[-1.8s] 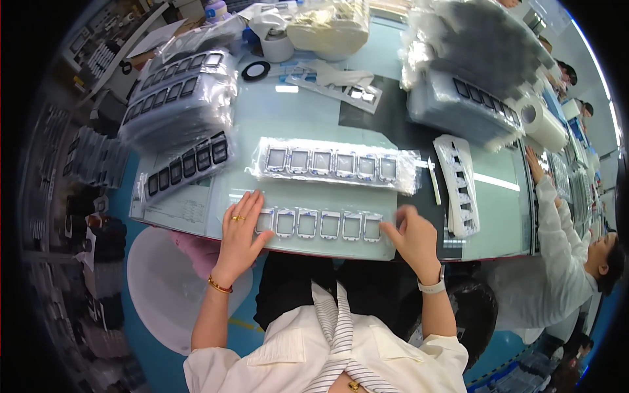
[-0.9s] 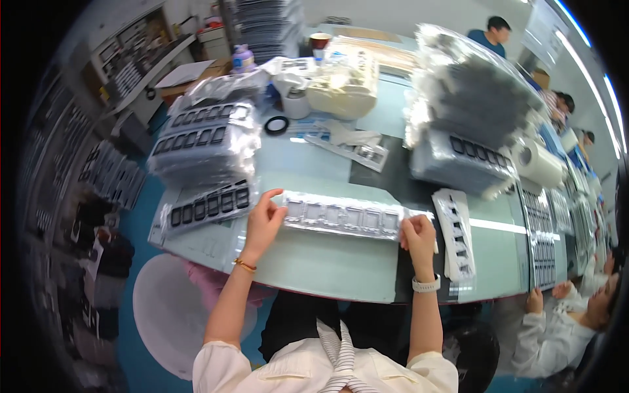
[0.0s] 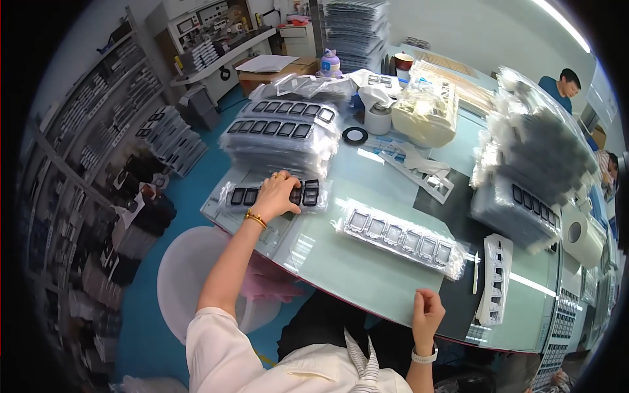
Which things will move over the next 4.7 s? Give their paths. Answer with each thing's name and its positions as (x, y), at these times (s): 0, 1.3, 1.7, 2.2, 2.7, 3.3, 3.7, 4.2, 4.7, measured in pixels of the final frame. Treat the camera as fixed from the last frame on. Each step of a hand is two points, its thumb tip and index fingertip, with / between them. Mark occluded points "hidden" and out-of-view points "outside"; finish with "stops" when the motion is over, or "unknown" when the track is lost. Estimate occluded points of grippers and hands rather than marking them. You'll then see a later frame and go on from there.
clear strip of six black-framed lenses: (274, 196) (376, 285) (381, 285) (381, 286) (376, 285) (374, 285) stops
transparent protective film: hidden hidden hidden (372, 287) (369, 285) (368, 285) (367, 282) (273, 238) hidden
left hand: (296, 212)/(296, 187) (376, 319)/(395, 290) (407, 329)/(420, 316) (412, 320)/(418, 317) (409, 304)/(412, 303) (410, 299)/(410, 298) (405, 294)/(406, 294) (220, 220)/(230, 210) (197, 225)/(204, 219)
right hand: (418, 294)/(417, 293) (423, 300)/(430, 292) (427, 322)/(425, 319) (421, 324)/(424, 322) (429, 326)/(433, 326) (425, 323)/(429, 322) (434, 302)/(439, 307) (437, 303)/(442, 309) (438, 304)/(443, 302)

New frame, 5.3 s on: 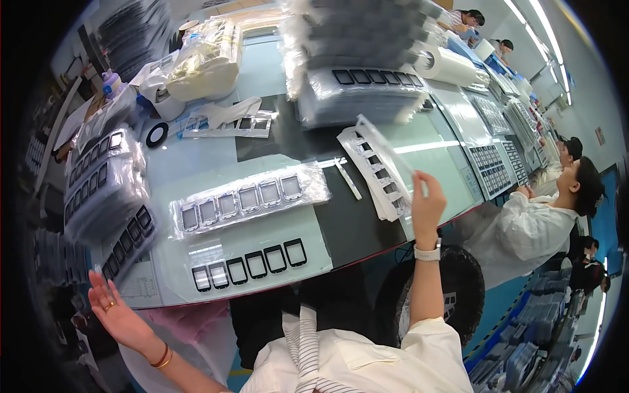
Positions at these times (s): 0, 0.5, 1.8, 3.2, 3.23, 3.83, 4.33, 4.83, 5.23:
white adhesive backing sheet with cutouts: (387, 154) (273, 307) (279, 306) (280, 303) (280, 303) (282, 301) stops
left hand: (94, 311)/(88, 287) (285, 280)/(283, 243) (293, 286)/(294, 279) (295, 283)/(296, 269) (295, 283)/(296, 270) (298, 282)/(300, 268) (302, 284)/(300, 267) stops
right hand: (411, 180)/(413, 176) (303, 312)/(291, 308) (309, 237)/(309, 236) stops

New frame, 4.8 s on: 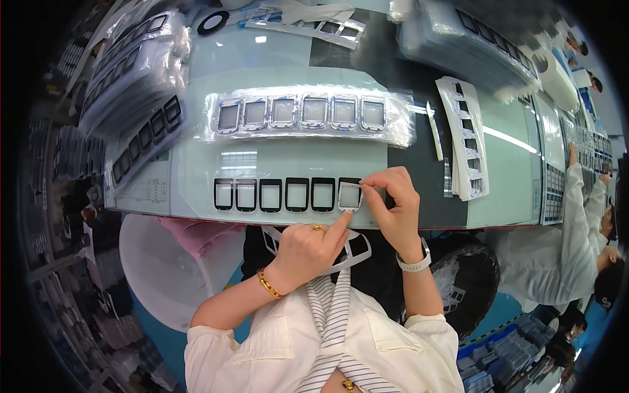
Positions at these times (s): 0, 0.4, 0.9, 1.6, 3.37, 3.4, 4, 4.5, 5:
white adhesive backing sheet with cutouts: (318, 251) (317, 251) (316, 250) (332, 269) (300, 250) stops
left hand: (342, 234)/(348, 212) (342, 236)/(350, 212) (345, 236)/(349, 213) (327, 260)/(328, 234) (319, 230)/(318, 221) (319, 230)/(318, 221) (318, 228)/(319, 214) (327, 230)/(328, 217) (329, 227)/(332, 215)
right hand: (365, 187)/(367, 183) (366, 184)/(367, 179) (373, 187)/(367, 176) (364, 248)/(357, 242) (341, 179)/(344, 178) (341, 180)/(344, 178) stops

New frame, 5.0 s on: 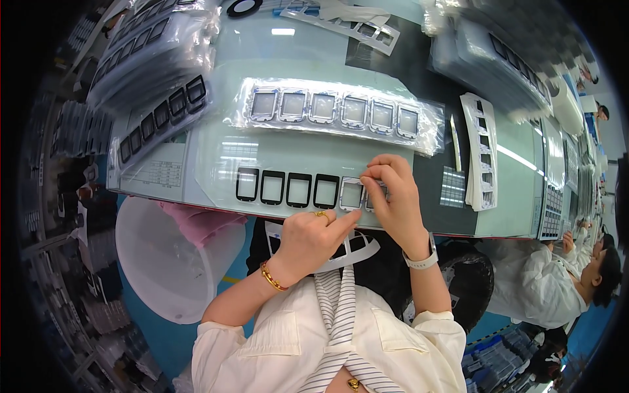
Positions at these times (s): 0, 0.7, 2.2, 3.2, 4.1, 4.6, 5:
white adhesive backing sheet with cutouts: (324, 248) (335, 259) (310, 247) stops
left hand: (351, 226)/(355, 214) (348, 240)/(348, 214) (313, 225)/(313, 217) (320, 227)/(322, 215) (316, 224)/(319, 210) stops
right hand: (367, 179)/(369, 175) (369, 232)/(358, 213) (348, 182)/(350, 179) (345, 181)/(347, 179) (348, 181)/(348, 176) (347, 181)/(344, 175) (364, 191)/(348, 174)

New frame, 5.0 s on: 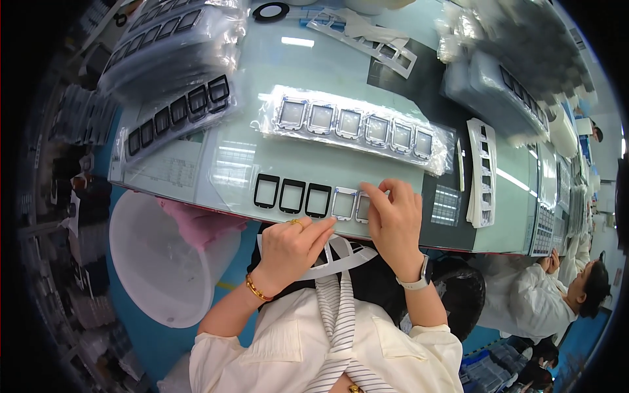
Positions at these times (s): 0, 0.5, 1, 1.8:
white adhesive backing sheet with cutouts: (322, 256) (321, 258) (328, 267) (304, 261)
left hand: (329, 230)/(334, 220) (329, 230)/(334, 209) (331, 255)/(334, 231) (299, 232)/(295, 230)
right hand: (377, 204)/(364, 188) (375, 218)/(361, 206) (354, 256)/(351, 241) (354, 212)/(354, 209)

